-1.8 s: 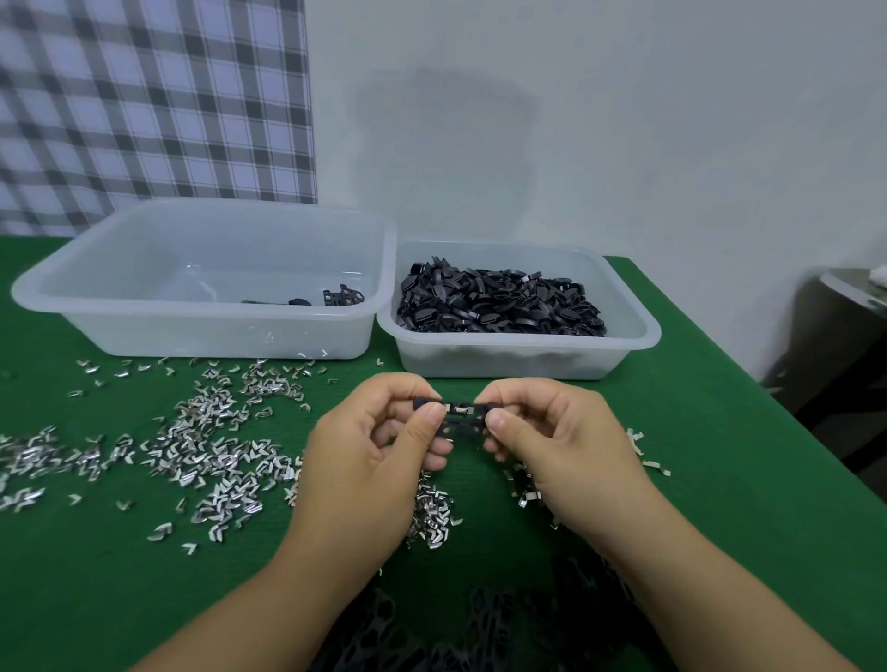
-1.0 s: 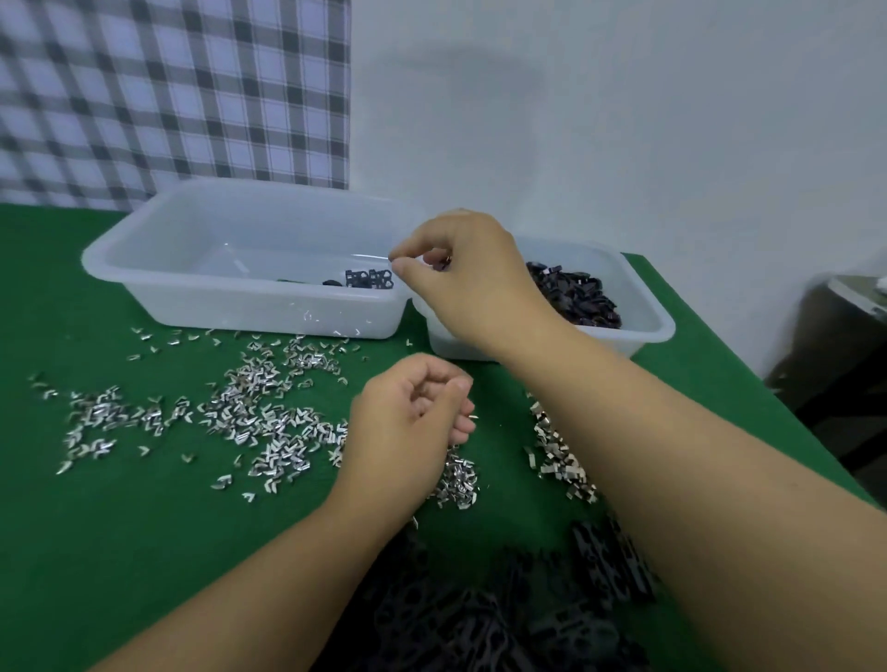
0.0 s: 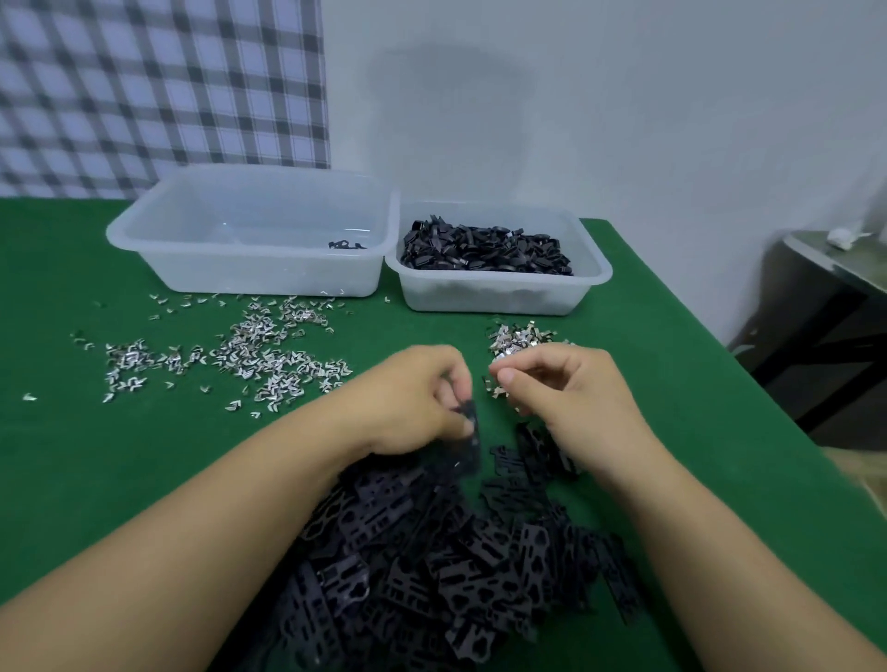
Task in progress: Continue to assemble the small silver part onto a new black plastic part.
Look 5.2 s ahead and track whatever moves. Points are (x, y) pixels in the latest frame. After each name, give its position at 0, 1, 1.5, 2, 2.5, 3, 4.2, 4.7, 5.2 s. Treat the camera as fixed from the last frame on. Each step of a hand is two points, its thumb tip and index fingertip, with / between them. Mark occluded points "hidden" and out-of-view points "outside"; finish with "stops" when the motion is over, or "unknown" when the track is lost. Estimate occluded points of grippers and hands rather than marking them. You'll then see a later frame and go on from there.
black plastic plate: (460, 441) (445, 323) (442, 328) (456, 354) (457, 353) (462, 353) (460, 342) (459, 341) (454, 331)
flat silver metal clip: hidden hidden hidden (477, 327) (476, 327) (468, 335) (463, 336) (462, 335) (455, 325)
left hand: (474, 430)/(472, 402) (438, 321)/(439, 310) (436, 326)/(438, 313) (458, 342)/(468, 333) (463, 341)/(470, 335) (465, 340)/(471, 339) (467, 352)/(458, 336) (466, 349)/(462, 337) (451, 342)/(455, 323)
right hand: (497, 374)/(488, 373) (511, 338)/(499, 334) (475, 376)/(483, 382) (479, 339)/(476, 313) (470, 343)/(476, 322) (477, 338)/(468, 334) (473, 337)/(472, 333) (471, 340)/(464, 332) (460, 331)/(460, 330)

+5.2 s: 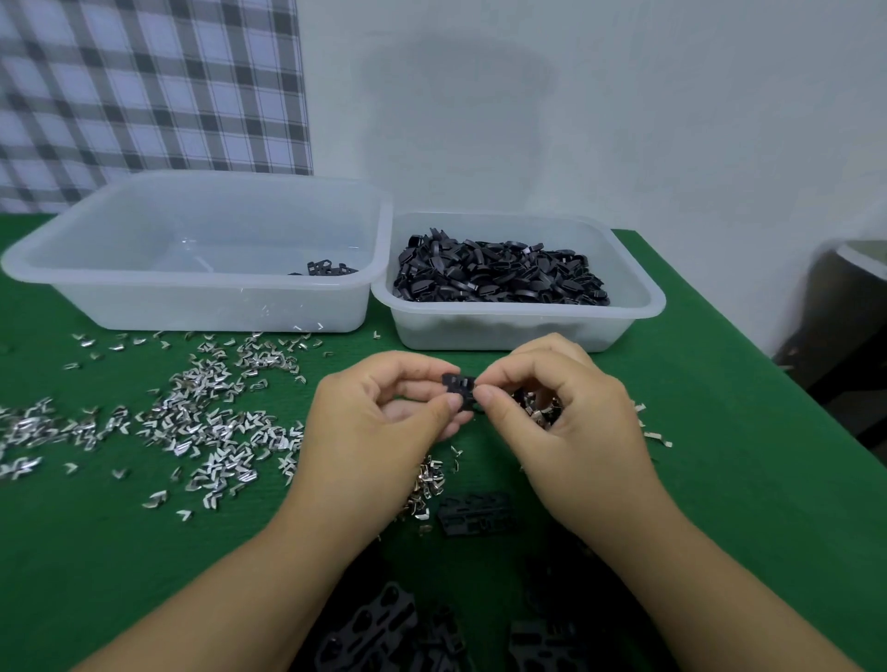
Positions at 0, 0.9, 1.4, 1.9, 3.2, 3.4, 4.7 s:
black plastic plate: (464, 391) (452, 380) (455, 381) (438, 373) (475, 440) (474, 446) (472, 421)
flat silver metal clip: (466, 382) (446, 371) (450, 373) (433, 363) hidden hidden hidden
left hand: (460, 403)/(466, 381) (431, 388)/(446, 364) (436, 388)/(451, 364) (418, 377)/(429, 353) (479, 405)/(482, 417) (471, 406)/(477, 425) (473, 401)/(479, 412)
right hand: (473, 390)/(473, 392) (531, 427)/(520, 429) (508, 455)/(513, 462) (495, 416)/(471, 391) (489, 413)/(488, 415) (488, 419)/(482, 408) (484, 411)/(485, 416)

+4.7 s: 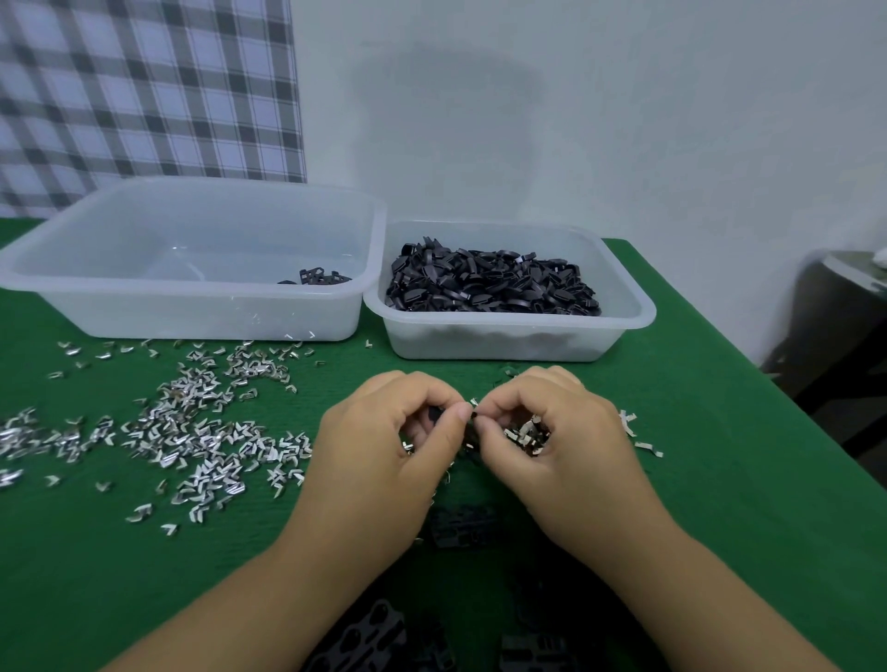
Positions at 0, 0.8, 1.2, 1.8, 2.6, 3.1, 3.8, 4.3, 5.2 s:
black plastic plate: (463, 432) (458, 435) (459, 410) (462, 412) (445, 402) (416, 375) (425, 379) (431, 381) (459, 403)
flat silver metal clip: hidden hidden (455, 396) (459, 401) (432, 393) (406, 367) (416, 372) (423, 374) hidden
flat silver metal clip: (473, 406) (461, 407) (482, 399) (478, 403) (452, 393) (428, 364) (438, 367) (445, 371) hidden
small bent silver spring: hidden hidden hidden hidden hidden hidden hidden (452, 436) (470, 400)
left hand: (464, 412)/(470, 423) (449, 397)/(455, 414) (439, 400)/(455, 385) (443, 403)/(464, 391) (434, 407)/(455, 373) (395, 383)/(408, 352) (408, 388)/(416, 357) (417, 388)/(411, 353) (448, 407)/(449, 391)
right hand: (475, 422)/(476, 427) (479, 409)/(475, 411) (506, 399)/(503, 399) (501, 398)/(495, 398) (465, 399)/(458, 400) (461, 431)/(439, 430) (430, 470)/(414, 454) (450, 427)/(442, 432) (478, 393)/(471, 389)

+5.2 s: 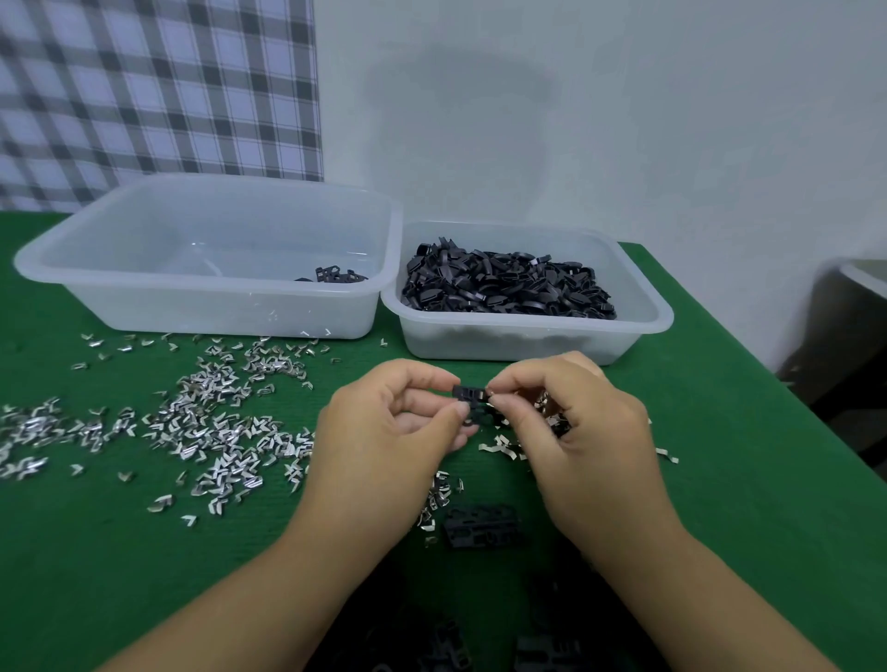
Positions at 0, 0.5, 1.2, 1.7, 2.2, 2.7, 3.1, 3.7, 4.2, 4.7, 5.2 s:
black plastic plate: (477, 403) (477, 409) (467, 406) (435, 379) (466, 394) (476, 403) (477, 404) (485, 414) (477, 416) (475, 415) (472, 410)
small bent silver spring: hidden hidden hidden (453, 486) (499, 400) (497, 392) (490, 394) hidden hidden hidden hidden
left hand: (465, 407)/(467, 391) (475, 414)/(477, 401) (447, 403)/(437, 384) (405, 381)/(399, 365) (442, 394)/(446, 355) (458, 402)/(465, 376) (466, 405)/(473, 389) (465, 415)/(491, 396) (474, 416)/(479, 406) (466, 412)/(464, 405) (459, 403)/(459, 401)
right hand: (496, 394)/(489, 390) (487, 397)/(486, 393) (465, 410)/(463, 382) (449, 492)/(438, 477) (506, 410)/(495, 404) (513, 385)/(502, 373) (507, 390)/(495, 380) (489, 425)/(478, 413) (483, 422)/(468, 405) (485, 309)/(503, 307) (494, 284)/(500, 283)

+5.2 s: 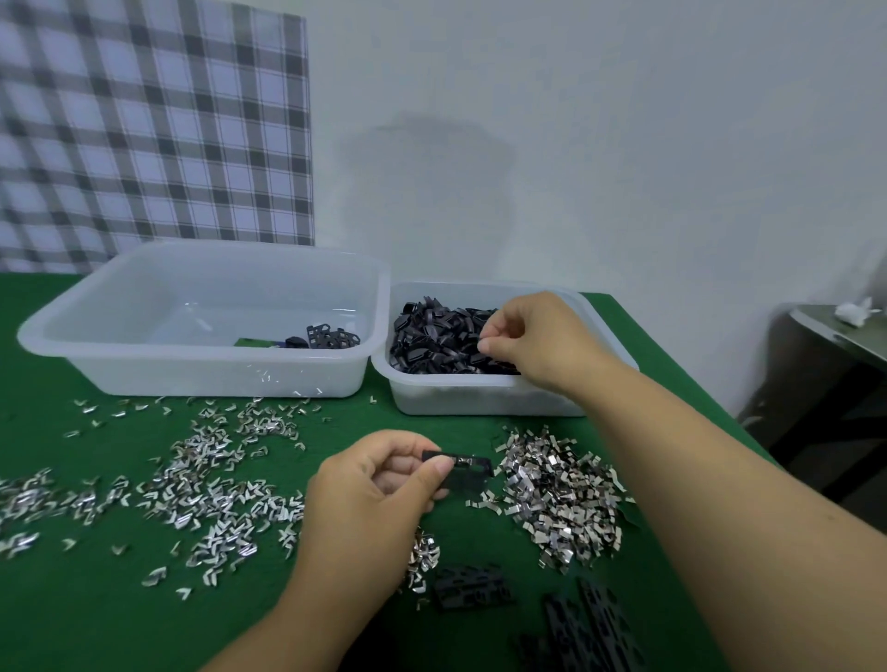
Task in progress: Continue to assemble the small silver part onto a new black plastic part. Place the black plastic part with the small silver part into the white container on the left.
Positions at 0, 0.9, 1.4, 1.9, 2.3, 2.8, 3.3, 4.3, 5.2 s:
black plastic plate: (459, 471) (450, 459) (453, 460) (457, 462) (459, 461) (424, 305) (331, 332) stops
black plastic plate: (471, 586) (471, 586) (471, 586) (471, 586) (471, 586) (471, 586) (471, 586) (505, 496) (459, 468)
small black plastic cap: (484, 345) (504, 446) (496, 449) (491, 456) (491, 456) hidden hidden hidden hidden
left hand: (446, 463)/(446, 463) (435, 451)/(433, 453) (440, 454)/(441, 453) (443, 455)/(450, 447) (447, 457)/(451, 453) (410, 432)/(431, 420) (449, 470)/(459, 479) (508, 485)/(515, 498) (467, 470)/(476, 452)
right hand: (476, 344)/(481, 345) (500, 457)/(513, 444) (491, 460)/(493, 447) (490, 461)/(486, 448) (490, 459)/(478, 455) (453, 313)/(444, 298) (377, 336)/(366, 332) (512, 440)/(504, 436) (465, 487)/(466, 463)

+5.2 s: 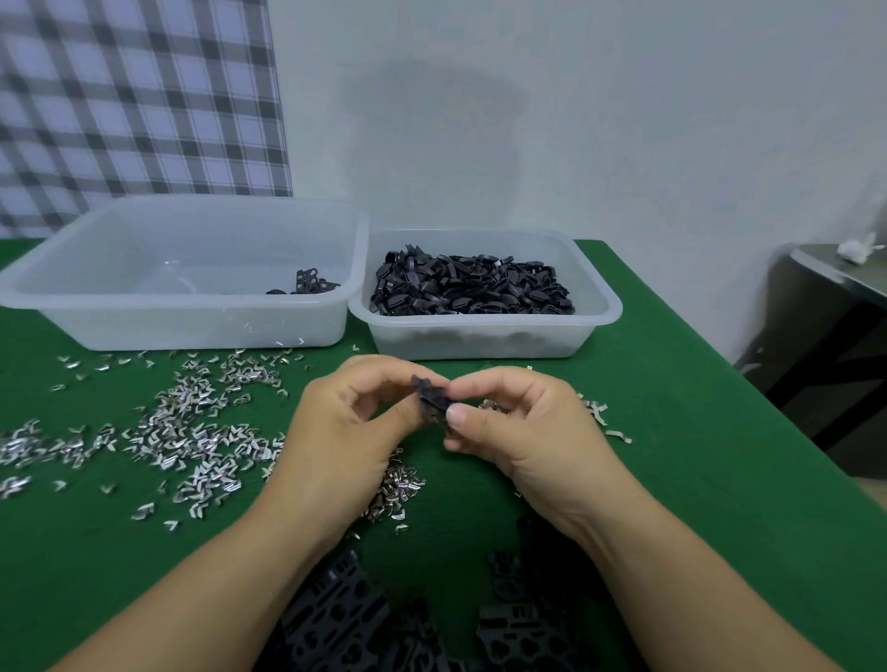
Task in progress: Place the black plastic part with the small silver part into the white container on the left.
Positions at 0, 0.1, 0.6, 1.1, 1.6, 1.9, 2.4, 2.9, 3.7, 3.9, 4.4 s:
black plastic plate: (434, 402) (433, 395) (411, 375) (413, 376) (410, 382) (427, 403) (443, 423) (433, 394) (438, 401) (435, 402) (423, 392)
left hand: (440, 403)/(447, 383) (432, 392)/(448, 375) (391, 373)/(397, 369) (395, 377)/(400, 367) (391, 378)/(401, 358) (417, 398)/(438, 385) (432, 387)/(446, 404) (422, 399)/(440, 371) (433, 404)/(440, 401) (434, 409)/(439, 404) (421, 397)/(434, 384)
right hand: (439, 419)/(439, 395) (447, 410)/(455, 389) (474, 401)/(461, 396) (438, 432)/(434, 432) (467, 391)/(444, 375) (455, 396)/(454, 385) (450, 402)/(444, 390) (463, 389)/(458, 382) (454, 392)/(449, 385) (444, 400)/(443, 393) (434, 387)/(427, 390)

